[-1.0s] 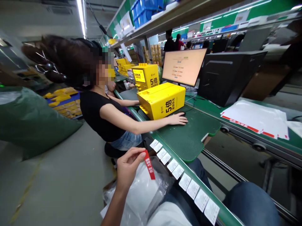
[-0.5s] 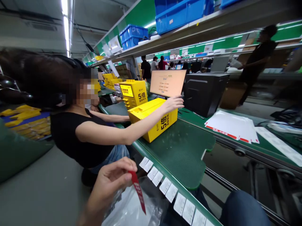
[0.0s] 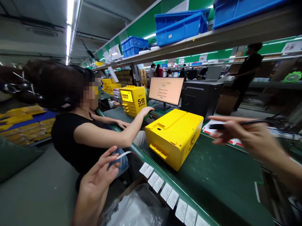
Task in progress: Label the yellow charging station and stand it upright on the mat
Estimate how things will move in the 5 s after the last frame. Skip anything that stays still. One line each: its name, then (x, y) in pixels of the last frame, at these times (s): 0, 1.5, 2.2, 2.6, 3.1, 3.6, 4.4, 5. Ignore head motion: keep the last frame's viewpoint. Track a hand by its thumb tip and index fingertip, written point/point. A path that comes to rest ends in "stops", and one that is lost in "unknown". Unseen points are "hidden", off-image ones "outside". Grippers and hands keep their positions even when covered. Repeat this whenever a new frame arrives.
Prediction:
yellow charging station: (175, 137) (258, 185) (287, 200) outside outside outside outside outside
red sticker strip: (120, 156) (199, 135) (208, 146) (234, 156) hidden hidden (242, 149) (266, 162)
black power cable: hidden (257, 148) (280, 158) outside outside outside stops
left hand: (119, 164)/(117, 157) (201, 138)/(202, 132) (217, 158)/(213, 135) (253, 174)/(240, 145) (278, 187)/(253, 148) (279, 186)/(260, 149) (270, 206)/(231, 148) (290, 219)/(234, 148)

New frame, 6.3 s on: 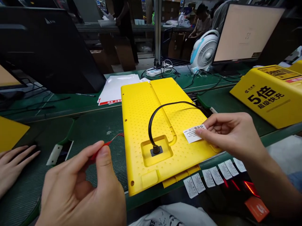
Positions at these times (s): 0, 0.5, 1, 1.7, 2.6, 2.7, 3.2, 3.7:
right hand: (194, 133)/(201, 133) (195, 132)/(202, 135) (195, 132)/(203, 136) (192, 137)/(201, 136) (191, 136)/(200, 136) (192, 136)/(200, 136) (193, 133)/(203, 137) (200, 133)/(210, 135)

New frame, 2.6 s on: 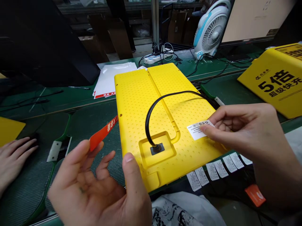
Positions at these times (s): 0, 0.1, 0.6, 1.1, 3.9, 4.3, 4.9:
yellow charging station: (161, 124) (161, 124) (161, 124) (161, 124) (147, 126) (143, 130) (143, 130)
red sticker strip: (103, 132) (103, 133) (103, 132) (102, 133) hidden outside hidden
left hand: (137, 159)/(81, 137) (137, 160)/(86, 137) (135, 152)/(83, 141) (134, 150)/(83, 141) (45, 98)/(22, 91) unknown
right hand: (197, 132)/(208, 132) (198, 132)/(207, 132) (199, 128)/(211, 132) (207, 128)/(219, 130) unknown

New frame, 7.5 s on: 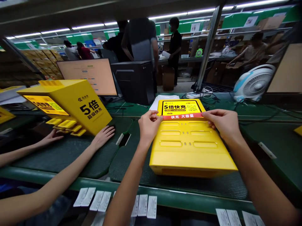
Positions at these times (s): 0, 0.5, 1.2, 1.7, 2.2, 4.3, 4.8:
yellow charging station: (188, 139) (188, 139) (188, 139) (188, 139) (188, 139) (178, 125) (180, 119)
red sticker strip: (182, 116) (182, 119) (183, 119) (183, 119) (182, 119) (177, 114) (176, 136)
left hand: (162, 117)/(159, 114) (162, 118)/(161, 113) (162, 119)/(161, 113) (162, 119)/(161, 114) (162, 119)/(161, 115) (106, 131)/(108, 125) (107, 132)/(110, 126)
right hand: (202, 114)/(203, 114) (202, 118)/(204, 119) (202, 118)/(204, 119) (203, 118)/(204, 119) (203, 119)/(204, 120) (205, 108)/(191, 114) (204, 106)/(198, 113)

